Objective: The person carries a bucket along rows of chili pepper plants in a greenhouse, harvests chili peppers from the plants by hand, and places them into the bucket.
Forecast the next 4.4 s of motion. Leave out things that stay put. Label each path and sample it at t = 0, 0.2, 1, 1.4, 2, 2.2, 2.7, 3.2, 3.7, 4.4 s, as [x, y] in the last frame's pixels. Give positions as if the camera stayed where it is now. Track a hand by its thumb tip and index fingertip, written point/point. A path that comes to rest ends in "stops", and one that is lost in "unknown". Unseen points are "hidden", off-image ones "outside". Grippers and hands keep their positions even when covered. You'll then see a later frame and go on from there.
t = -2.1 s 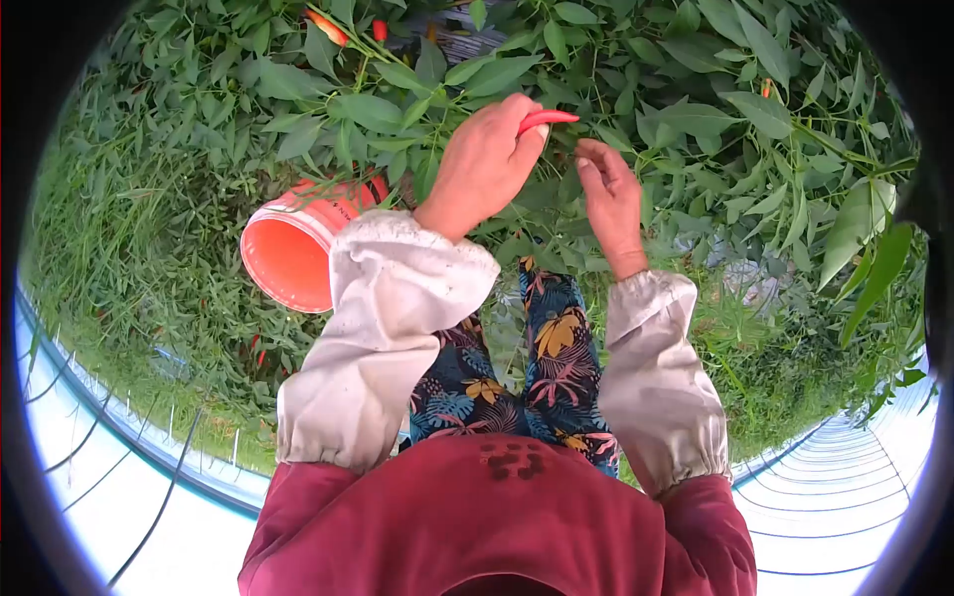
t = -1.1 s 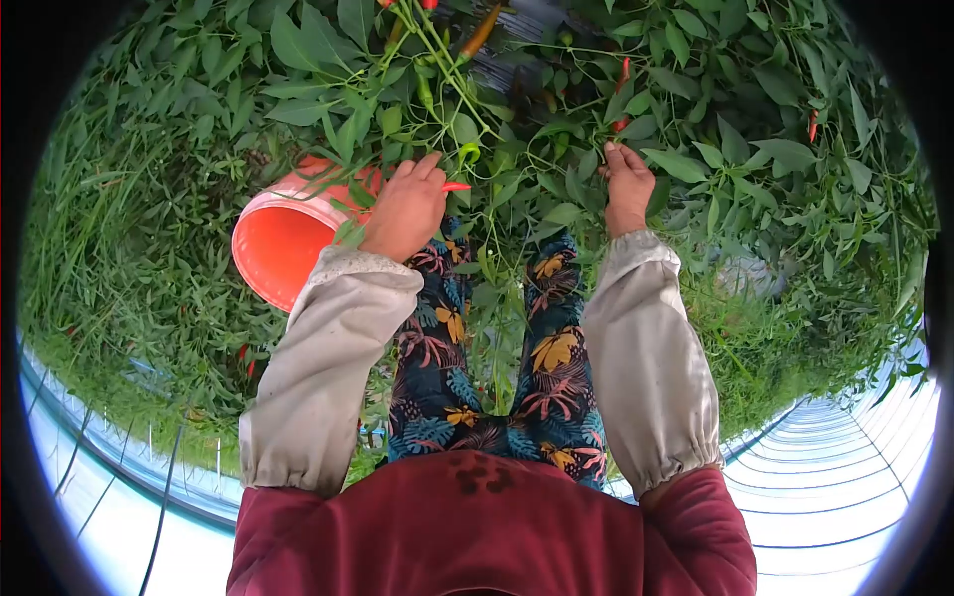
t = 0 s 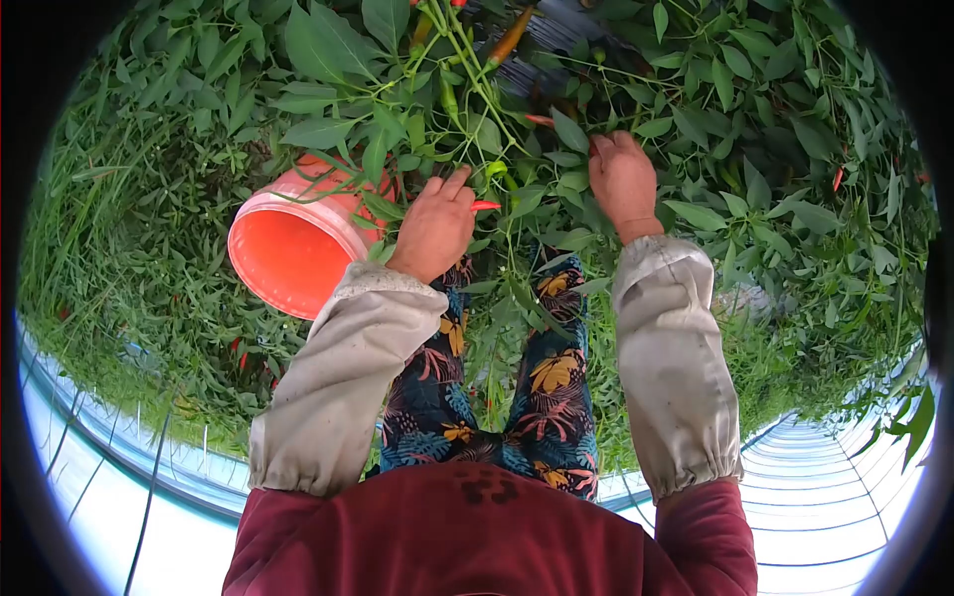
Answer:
red chili pepper: [483, 206] [480, 208] [484, 218] [483, 222] [385, 219] [303, 284] hidden hidden hidden hidden
red chili pepper: hidden hidden [558, 115] [580, 156] [415, 255] hidden hidden hidden hidden hidden
orange chili pepper with red tip: outside outside outside outside outside outside outside outside [495, 120] [533, 22]
left hand: [468, 212]/[467, 200] [465, 216]/[464, 202] [471, 225]/[467, 213] [474, 230]/[468, 215] [385, 254]/[405, 233] [314, 291]/[321, 267] [361, 173]/[349, 141] outside [484, 77]/[502, 55] [507, 16]/[498, 11]
right hand: [600, 153]/[597, 141] [588, 109]/[587, 103] [577, 146]/[581, 143] [585, 172]/[589, 165] [436, 282]/[441, 265] [389, 326]/[386, 295] [459, 267]/[459, 244] [482, 213]/[484, 197] [486, 211]/[487, 176] [468, 209]/[469, 159]

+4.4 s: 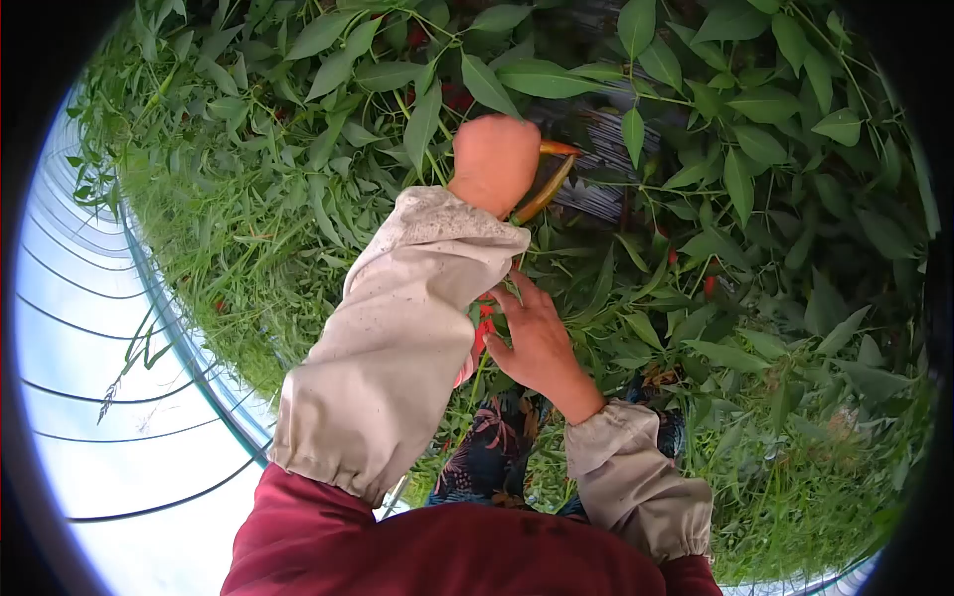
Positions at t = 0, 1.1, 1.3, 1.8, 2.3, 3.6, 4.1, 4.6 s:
orange chili pepper with red tip: [555, 148] [532, 269] [547, 404] hidden hidden hidden hidden hidden
red chili pepper: hidden [511, 260] [536, 395] hidden hidden hidden hidden hidden
left hand: [520, 155]/[512, 151] [528, 229]/[521, 209] [557, 329]/[555, 313] [401, 341]/[392, 333] [427, 148]/[437, 144] [367, 362]/[375, 368] [424, 179]/[427, 162] [433, 194]/[444, 182]
right hand: [496, 335]/[502, 292] [525, 301]/[538, 251] [545, 280]/[553, 242] [538, 293]/[542, 255] [597, 263]/[597, 232] [563, 269]/[568, 242] [545, 291]/[554, 248] [551, 289]/[559, 249]

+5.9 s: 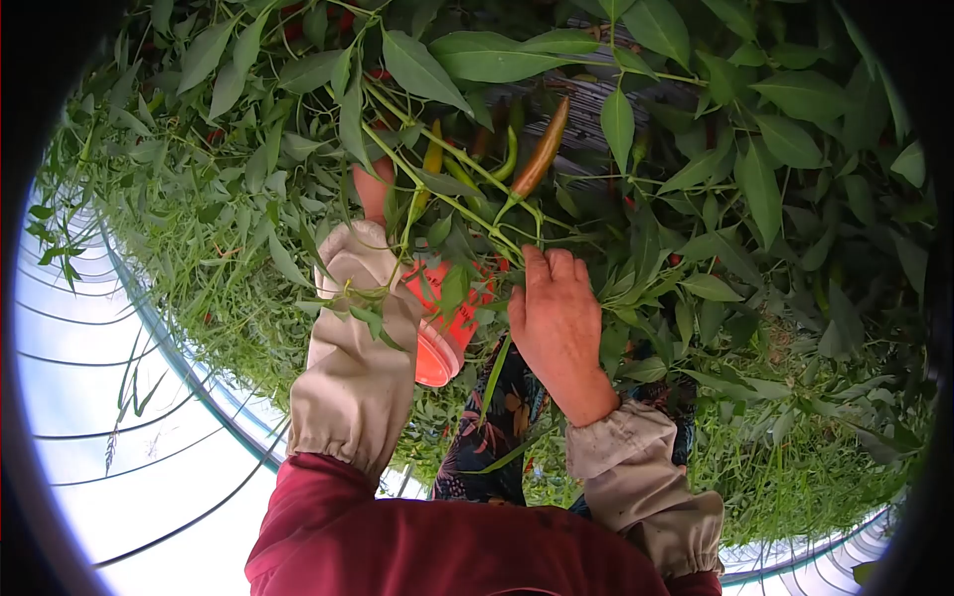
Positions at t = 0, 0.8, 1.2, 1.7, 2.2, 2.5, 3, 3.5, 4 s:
long red chili pepper: hidden [368, 313] [376, 191] [360, 210] [373, 161] [380, 163] [330, 276] hidden hidden
left hand: [382, 134]/[389, 127] [318, 270]/[316, 251] [353, 145]/[355, 139] [320, 158]/[327, 162] [342, 151]/[342, 153] [341, 151]/[342, 154] [303, 270]/[313, 262] [358, 327]/[349, 317] [386, 138]/[368, 117]
right hand: [527, 294]/[536, 250] [549, 279]/[556, 243] [581, 247]/[581, 228] [554, 266]/[562, 246] [552, 270]/[558, 249] [551, 269]/[560, 247] stops

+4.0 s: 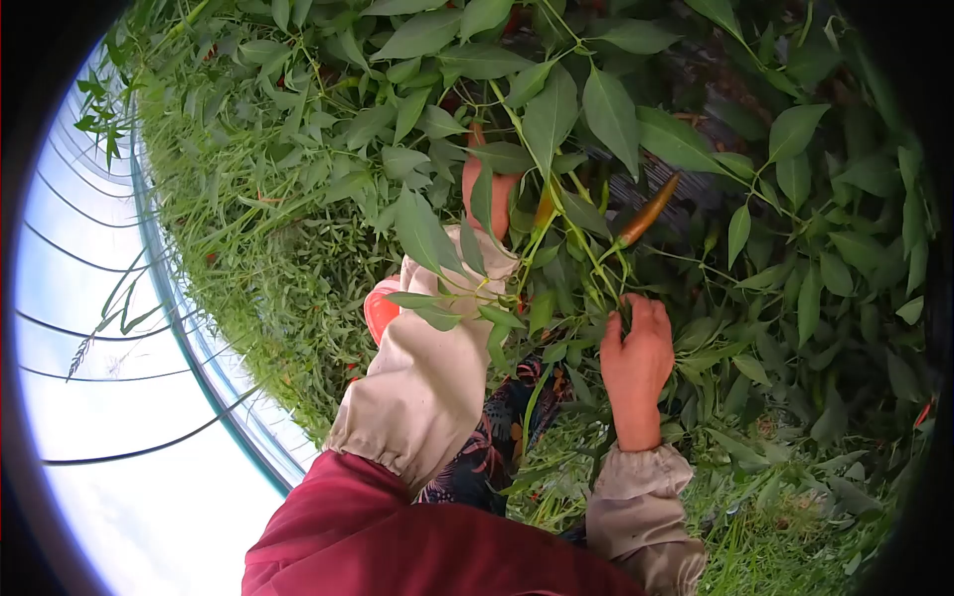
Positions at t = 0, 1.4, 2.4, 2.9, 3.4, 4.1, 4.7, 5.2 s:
red chili pepper with green stem: hidden hidden [636, 307] [645, 312] [678, 316] [641, 303] [635, 295] [651, 305]
left hand: [501, 151]/[488, 124] [504, 23]/[500, 6] outside outside [625, 158]/[637, 179] [620, 236]/[603, 246] [453, 125]/[500, 120] [458, 3]/[454, 15]
right hand: [620, 317]/[632, 300] [623, 313]/[634, 299] [621, 302]/[628, 288] [630, 302]/[634, 287] [661, 298]/[666, 283] [680, 261]/[655, 242] [678, 248]/[669, 248] [683, 261]/[670, 255]

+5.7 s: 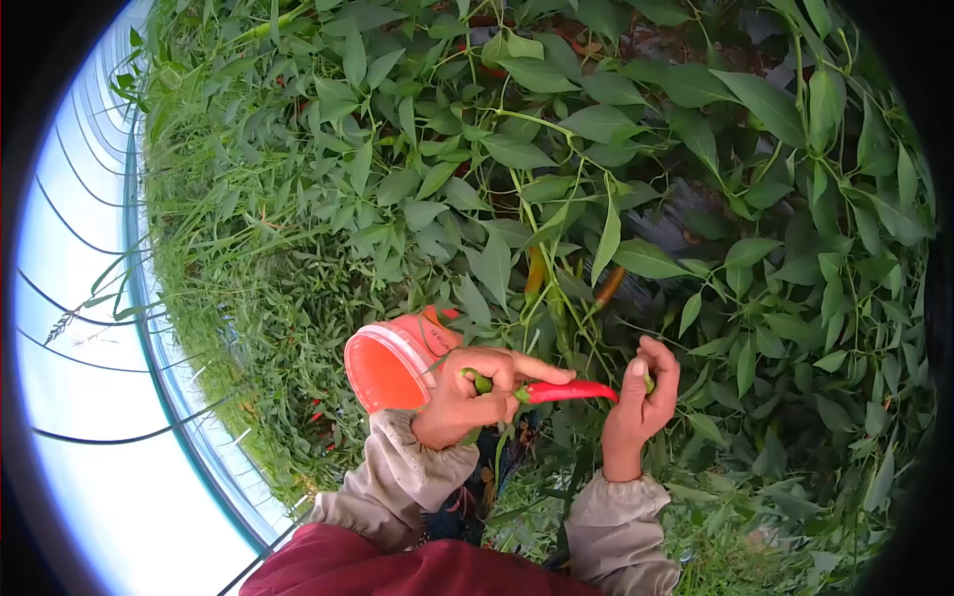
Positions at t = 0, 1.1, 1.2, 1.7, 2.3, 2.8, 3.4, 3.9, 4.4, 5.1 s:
red chili pepper: hidden hidden hidden hidden hidden hidden hidden hidden [365, 54] [517, 332]
left hand: [519, 396]/[499, 403] [375, 361]/[360, 342] [376, 330]/[372, 313] [459, 77]/[461, 72] [447, 43]/[441, 42] [443, 33]/[422, 20] [396, 44]/[411, 41] [394, 49]/[403, 49] [399, 72]/[399, 69] [472, 385]/[465, 372]
right hand: [654, 357]/[646, 342] [450, 391]/[459, 370] [463, 387]/[469, 374] [499, 383]/[501, 369] [507, 372]/[507, 360] [512, 374]/[505, 359] [515, 367]/[512, 356] [526, 365]/[519, 355] [526, 365]/[519, 355] [519, 394]/[531, 351]

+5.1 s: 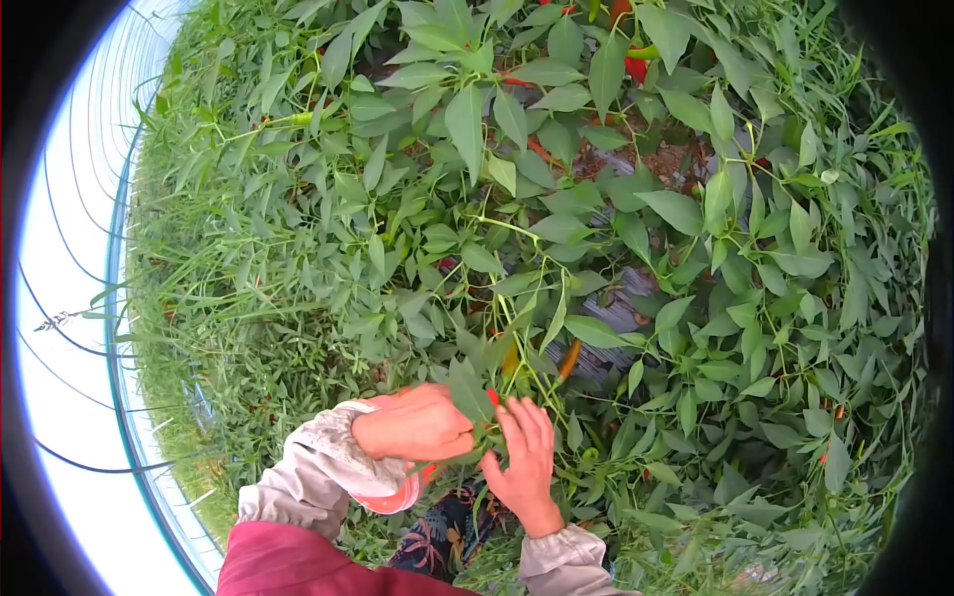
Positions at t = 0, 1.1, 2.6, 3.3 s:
red chili pepper: [493, 398] [517, 435] hidden hidden
left hand: [456, 441]/[450, 431] [661, 22]/[643, 26] [524, 402]/[553, 380] [619, 43]/[619, 53]
right hand: [497, 448]/[506, 410] [565, 438]/[551, 414] [552, 418]/[548, 391] [580, 388]/[566, 378]

